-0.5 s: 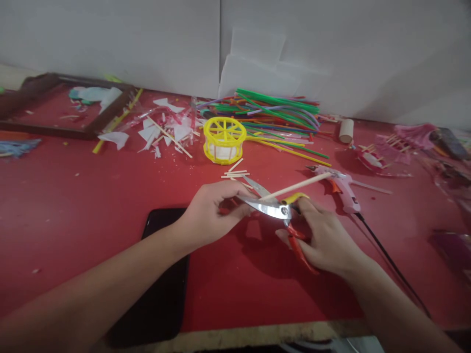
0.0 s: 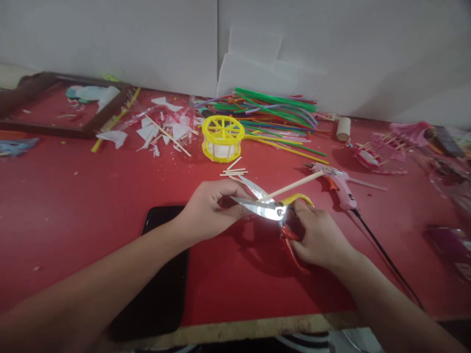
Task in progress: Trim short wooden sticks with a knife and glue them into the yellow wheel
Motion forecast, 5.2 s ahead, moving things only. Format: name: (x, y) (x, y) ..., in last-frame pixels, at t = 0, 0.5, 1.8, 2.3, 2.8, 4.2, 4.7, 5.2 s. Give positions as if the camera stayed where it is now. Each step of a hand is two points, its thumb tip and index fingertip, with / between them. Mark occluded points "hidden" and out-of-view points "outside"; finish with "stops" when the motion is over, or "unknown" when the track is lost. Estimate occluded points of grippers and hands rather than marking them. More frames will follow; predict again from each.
scissors with red and yellow handles: (281, 213) (281, 213) (282, 212) (282, 215) (289, 205) (285, 182) stops
long wooden stick: (288, 187) (287, 189) (292, 198) (295, 201) (266, 151) (269, 213) (271, 214) (281, 198)
left hand: (251, 207)/(252, 209) (249, 209)/(252, 210) (246, 211)/(256, 212) (251, 214)/(257, 223) (251, 182)/(242, 197) (249, 214)/(249, 223) (260, 214)/(260, 222) (237, 186)/(241, 179)
right hand: (287, 229)/(292, 224) (284, 227)/(293, 223) (276, 223)/(294, 220) (282, 227)/(292, 220) (280, 222)/(289, 208) (275, 219)/(269, 221) (274, 218)/(270, 220) (283, 207)/(283, 196)

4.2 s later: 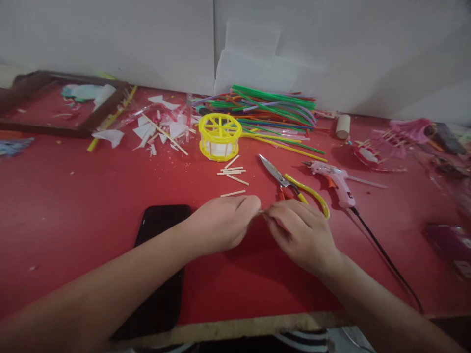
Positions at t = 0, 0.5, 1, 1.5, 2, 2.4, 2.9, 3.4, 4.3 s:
long wooden stick: (266, 212) (268, 213) (278, 197) (285, 194) (284, 195) (284, 195) (284, 195) (285, 194) (268, 209)
left hand: (246, 213)/(247, 222) (257, 213)/(257, 221) (234, 184)/(239, 177) (219, 183)/(231, 162) (221, 189)/(230, 171) (220, 189)/(229, 170) (222, 191)/(236, 172) (224, 191)/(233, 186) (254, 205)/(248, 208)
right hand: (272, 218)/(266, 220) (271, 217)/(267, 219) (281, 205)/(281, 195) (287, 203)/(285, 200) (288, 205)/(284, 203) (287, 205)/(284, 203) (289, 205)/(285, 202) (289, 204)/(285, 201) (275, 211)/(266, 207)

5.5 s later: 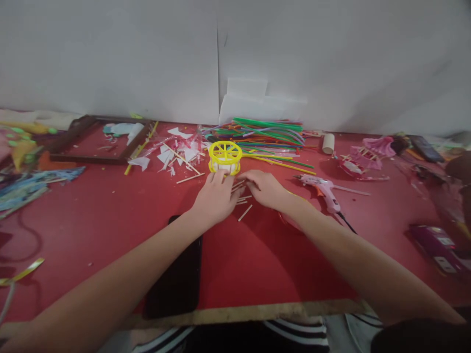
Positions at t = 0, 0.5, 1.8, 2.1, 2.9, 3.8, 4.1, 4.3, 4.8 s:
scissors with red and yellow handles: hidden (280, 194) hidden (295, 154) stops
utility knife with black and teal handle: hidden hidden hidden (216, 134) (270, 122) (320, 169) (282, 196) (273, 203) (278, 202)
bunch of short wooden sticks: (239, 188) (246, 197) (247, 202) (251, 203) (245, 207) (239, 197) (237, 194) stops
left hand: (240, 189)/(235, 179) (248, 204)/(247, 192) (241, 201)/(241, 208) (247, 204)/(245, 209) (241, 198)/(246, 202) (244, 195)/(248, 199) (246, 195)/(246, 199) (243, 191)/(242, 198) (247, 195)/(241, 195)
right hand: (250, 183)/(237, 181) (292, 214)/(296, 209) (251, 143)/(251, 137) (217, 144)/(219, 141) (252, 128)/(253, 131) (302, 176)/(305, 170) (272, 202)/(272, 189) (269, 208)/(265, 199) (269, 209)/(273, 187)

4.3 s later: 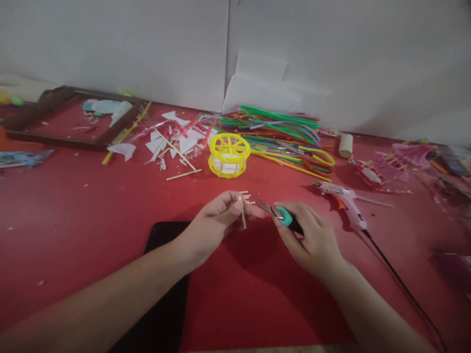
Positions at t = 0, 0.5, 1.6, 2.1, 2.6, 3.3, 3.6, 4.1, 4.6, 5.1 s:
utility knife with black and teal handle: (285, 217) (293, 218) (284, 257) (283, 231) (283, 237) (282, 242) (280, 233) (265, 215) stops
yellow wheel: (229, 156) (229, 156) (229, 156) (229, 156) (229, 156) (229, 156) (229, 156) (229, 156) (227, 154) (265, 117)
short wooden stick: (243, 213) (247, 214) (263, 235) (255, 220) (262, 226) (263, 234) (244, 216) (219, 194) stops
left hand: (249, 199)/(246, 207) (254, 206)/(246, 204) (263, 232)/(254, 227) (254, 233)/(255, 234) (256, 234)/(260, 249) (252, 240)/(259, 254) (255, 232)/(254, 247) (252, 208)/(228, 207) (247, 207)/(225, 206) (246, 205)/(227, 207)
right hand: (279, 221)/(275, 210) (280, 225)/(287, 197) (267, 242)/(266, 237) (269, 247)/(273, 225) (271, 244)/(271, 232) (266, 251)/(276, 245) (266, 240)/(272, 231) (260, 220)/(265, 210) (247, 156)/(238, 153) (281, 130)/(276, 118)

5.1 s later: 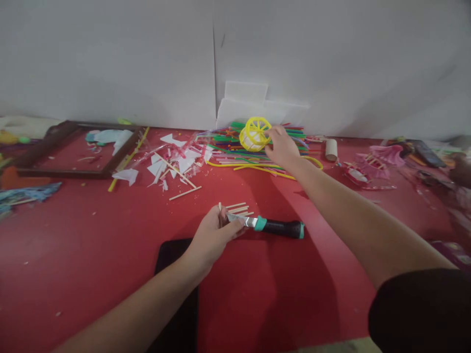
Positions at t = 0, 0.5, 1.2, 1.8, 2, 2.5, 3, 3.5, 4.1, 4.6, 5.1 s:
utility knife with black and teal handle: (266, 226) (266, 225) (267, 224) (282, 217) (283, 229) (281, 247) stops
short wooden stick: (220, 210) (221, 210) (223, 210) (237, 208) (248, 219) (262, 240) (263, 243) stops
pink glue gun: (333, 199) (332, 197) (341, 204) stops
right hand: (271, 143)/(266, 133) (335, 215)/(335, 210) (275, 235)/(268, 218) (277, 226)/(277, 211) (275, 242)/(276, 219) (268, 260)/(282, 252) (269, 259)/(285, 256) (272, 265)/(284, 257) (271, 265)/(284, 257) (270, 259)/(284, 257) (271, 260)/(286, 257)

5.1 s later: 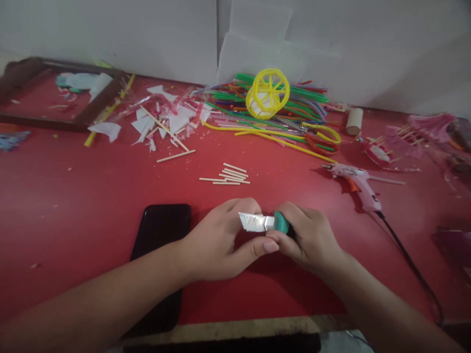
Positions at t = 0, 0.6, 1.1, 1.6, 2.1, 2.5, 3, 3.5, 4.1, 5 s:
utility knife with black and teal handle: (280, 223) (280, 223) (279, 236) (278, 235) (283, 221) (283, 228) (283, 235) (282, 235) (280, 236) (281, 249)
short wooden stick: (260, 215) (260, 215) (258, 230) (258, 217) (257, 204) (261, 212) (266, 222) (264, 222) (263, 224) hidden
left hand: (276, 242)/(254, 239) (277, 242)/(253, 237) (294, 261)/(240, 244) (292, 253)/(236, 248) (272, 236)/(262, 220) (249, 223)/(260, 230) (264, 238)/(256, 247) (263, 257)/(255, 249) (295, 270)/(250, 246) (293, 292)/(241, 253)
right hand: (265, 234)/(282, 232) (264, 234)/(283, 232) (266, 248)/(284, 243) (267, 247)/(283, 241) (270, 238)/(271, 212) (274, 231)/(274, 226) (268, 240)/(275, 236) (265, 240)/(274, 236) (264, 243)/(277, 241) (267, 264)/(280, 253)

